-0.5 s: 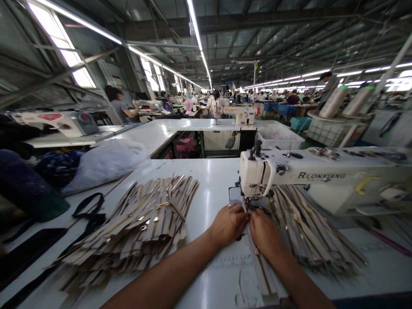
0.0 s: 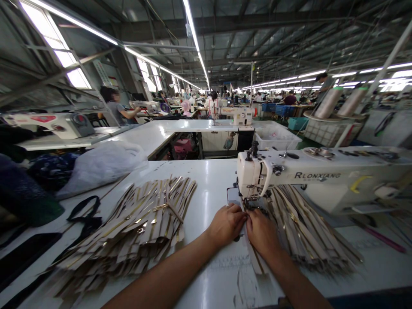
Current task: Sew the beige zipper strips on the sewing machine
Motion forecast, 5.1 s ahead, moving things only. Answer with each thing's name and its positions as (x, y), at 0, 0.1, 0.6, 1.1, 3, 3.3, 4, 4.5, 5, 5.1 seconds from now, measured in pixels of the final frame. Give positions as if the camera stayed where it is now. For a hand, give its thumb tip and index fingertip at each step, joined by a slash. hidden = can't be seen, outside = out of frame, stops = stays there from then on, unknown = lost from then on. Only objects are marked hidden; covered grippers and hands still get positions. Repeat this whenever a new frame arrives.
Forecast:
beige zipper strip with gold slider: (252, 241) (252, 243) (249, 238) (240, 236) hidden (226, 217) (218, 212) (230, 219) (217, 221) (217, 219)
left hand: (245, 219)/(246, 221) (245, 219)/(246, 222) (242, 219)/(243, 221) (234, 225)/(237, 219) (235, 306)/(244, 300) (227, 209)/(236, 240) unknown
right hand: (250, 217)/(246, 214) (250, 217)/(246, 214) (248, 219)/(243, 214) (244, 220)/(238, 214) unknown

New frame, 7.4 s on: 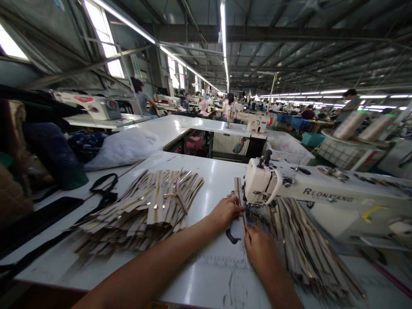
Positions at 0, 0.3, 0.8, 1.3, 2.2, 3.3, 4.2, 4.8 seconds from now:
beige zipper strip with gold slider: (242, 212) (245, 212) (245, 212) (246, 213) (245, 213) (246, 210) (246, 211) (245, 203)
left hand: (243, 214)/(245, 212) (246, 211)/(245, 212) (246, 211)/(245, 211) (246, 211)/(245, 212) (246, 211)/(245, 212) (248, 229)/(253, 226) (247, 231)/(250, 230) (247, 229)/(248, 224)
right hand: (250, 231)/(244, 227) (252, 228)/(247, 222) (252, 226)/(246, 220) (252, 228)/(247, 223) (252, 227)/(246, 223) (254, 238)/(251, 238) (253, 240)/(251, 245) (251, 235)/(249, 229)

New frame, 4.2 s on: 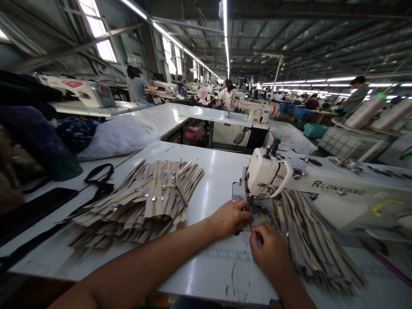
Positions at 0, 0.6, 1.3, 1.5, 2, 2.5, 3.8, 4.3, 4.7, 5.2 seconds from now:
beige zipper strip with gold slider: (248, 203) (247, 195) (244, 187) (243, 185) (241, 181) (223, 182) (155, 189) stops
beige zipper strip with gold slider: hidden hidden hidden hidden hidden hidden (274, 250) (257, 252) stops
left hand: (250, 223)/(253, 222) (250, 221)/(251, 217) (248, 223)/(250, 203) (248, 223)/(249, 201) (247, 224)/(250, 200) (244, 215)/(248, 203) (270, 223)/(260, 221) (246, 215)/(247, 205) (248, 218)/(253, 215) (248, 218)/(252, 219)
right hand: (256, 232)/(254, 237) (253, 227)/(251, 221) (252, 224)/(252, 214) (251, 225)/(251, 216) (250, 223)/(249, 216) (252, 221)/(249, 216) (263, 220)/(256, 216) (254, 219)/(249, 217) stops

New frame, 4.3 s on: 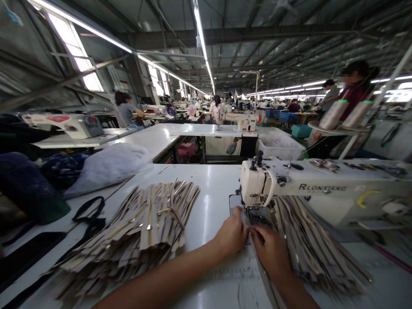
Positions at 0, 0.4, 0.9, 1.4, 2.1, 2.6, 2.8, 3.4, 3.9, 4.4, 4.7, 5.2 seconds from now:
beige zipper strip with gold slider: (261, 266) (260, 267) (260, 266) (261, 267) (259, 266) (261, 268) (262, 269) (262, 270) (260, 262) (259, 262) (256, 259) (251, 247)
left hand: (245, 228)/(245, 217) (248, 230)/(252, 226) (247, 231)/(252, 231) (246, 230)/(249, 231) (247, 226)/(249, 229) (247, 221)/(251, 223) (248, 221)/(251, 223) (248, 223)/(251, 222) (248, 224)/(254, 225) (248, 226)/(249, 227) stops
right hand: (254, 230)/(249, 229) (255, 230)/(250, 229) (255, 231)/(251, 230) (256, 233)/(250, 231) (256, 233)/(251, 229) (256, 231)/(249, 224) (255, 230)/(250, 225) (255, 229)/(249, 224) (261, 243)/(255, 238) (260, 240)/(251, 241) (256, 229)/(249, 231) (253, 226)/(247, 223)

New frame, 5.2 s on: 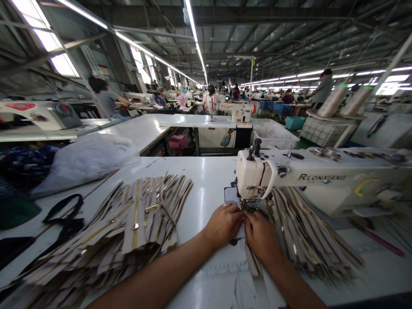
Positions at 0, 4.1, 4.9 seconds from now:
beige zipper strip with gold slider: (248, 240) (228, 217) (235, 218)
left hand: (243, 219)/(244, 221) (220, 193)/(219, 189) (238, 220)/(243, 215)
right hand: (250, 220)/(243, 216) (239, 230)/(235, 233) (252, 233)/(244, 230)

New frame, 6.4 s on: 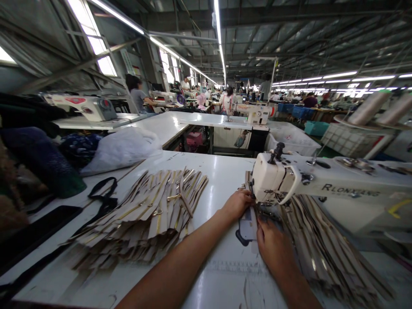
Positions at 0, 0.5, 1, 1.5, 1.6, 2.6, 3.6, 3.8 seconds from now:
left hand: (253, 203)/(255, 208) (254, 205)/(255, 209) (254, 207)/(255, 209) (254, 205)/(256, 209) (254, 205)/(256, 209) (253, 203)/(255, 207) (259, 235)/(262, 233) (259, 236)/(262, 233)
right hand: (263, 226)/(256, 215) (263, 229)/(256, 223) (263, 231)/(257, 226) (262, 229)/(257, 223) (263, 229)/(257, 223) (263, 228)/(256, 221) (265, 240)/(262, 244) (263, 240)/(262, 244)

